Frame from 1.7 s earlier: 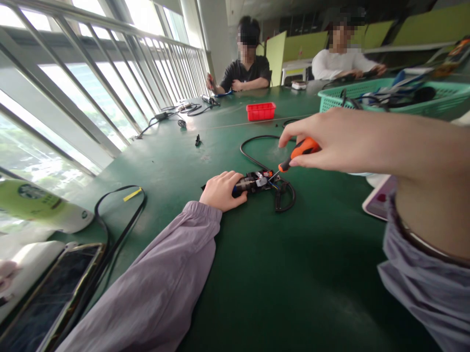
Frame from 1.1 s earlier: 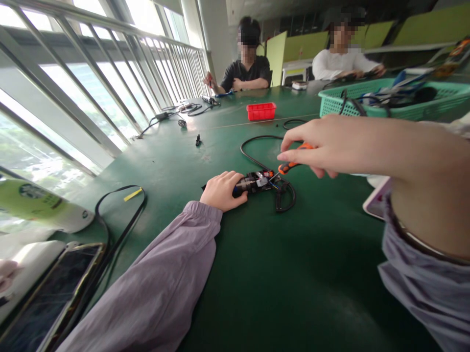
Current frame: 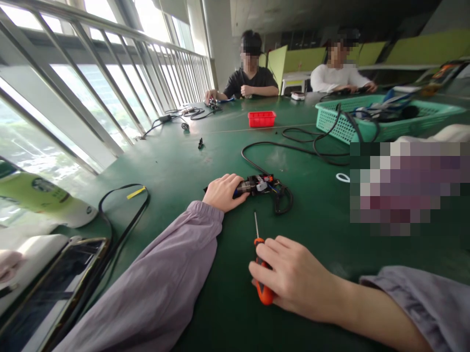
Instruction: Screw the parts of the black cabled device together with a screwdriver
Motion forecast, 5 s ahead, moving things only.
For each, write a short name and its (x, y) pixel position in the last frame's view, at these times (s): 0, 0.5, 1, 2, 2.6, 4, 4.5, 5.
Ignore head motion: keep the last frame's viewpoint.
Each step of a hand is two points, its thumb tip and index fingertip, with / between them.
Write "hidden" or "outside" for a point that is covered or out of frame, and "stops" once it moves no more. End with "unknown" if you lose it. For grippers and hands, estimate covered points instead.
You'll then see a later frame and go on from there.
orange and black screwdriver: (261, 258) (257, 274) (257, 270) (281, 206) (288, 183) (288, 183) (283, 181) (280, 184)
black cabled device: (243, 186) (198, 201) (138, 205) (231, 198) (249, 190) (250, 190) (249, 187) (246, 188)
left hand: (247, 193)/(243, 184) (204, 203)/(196, 192) (150, 207)/(139, 194) (230, 204)/(234, 191) (214, 194)/(222, 185) (246, 216)/(247, 214) (251, 210)/(255, 207) (256, 210)/(257, 212)
right hand: (258, 274)/(257, 275) (260, 304)/(260, 296) (259, 303)/(260, 293) (280, 231)/(274, 219) (286, 198)/(280, 185) (279, 198)/(284, 186) (274, 197)/(282, 190) (274, 202)/(279, 192)

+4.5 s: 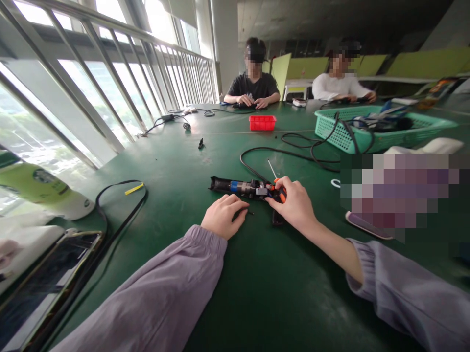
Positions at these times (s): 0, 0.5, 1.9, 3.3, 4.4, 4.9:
orange and black screwdriver: (278, 184) (275, 187) (274, 189) (274, 189) (284, 193) (297, 196)
left hand: (246, 211)/(250, 208) (250, 211)/(251, 212) (237, 190)/(245, 189) (262, 196)/(265, 195) (255, 200)/(246, 182) (257, 201)/(245, 189)
right hand: (269, 199)/(277, 192) (269, 203)/(274, 194) (268, 205)/(272, 197) (269, 205)/(271, 195) (277, 206)/(278, 189) (296, 195)/(296, 193)

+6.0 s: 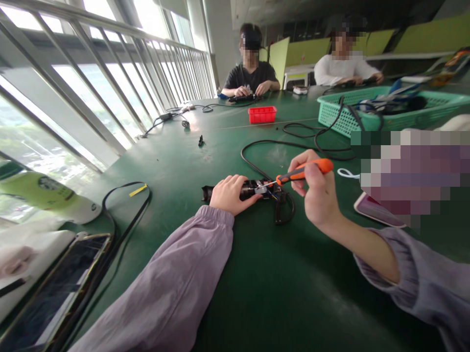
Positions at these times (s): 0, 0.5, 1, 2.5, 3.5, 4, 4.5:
orange and black screwdriver: (295, 175) (279, 155) (283, 167) hidden hidden hidden (266, 166)
right hand: (305, 162)/(295, 175) (273, 146)/(288, 150) (285, 152)/(302, 145) unknown

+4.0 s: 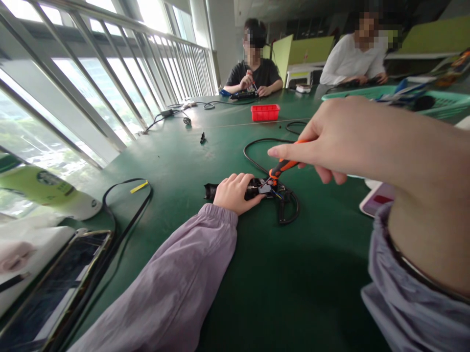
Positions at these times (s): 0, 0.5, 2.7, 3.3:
orange and black screwdriver: hidden (275, 162) (282, 160) (285, 159)

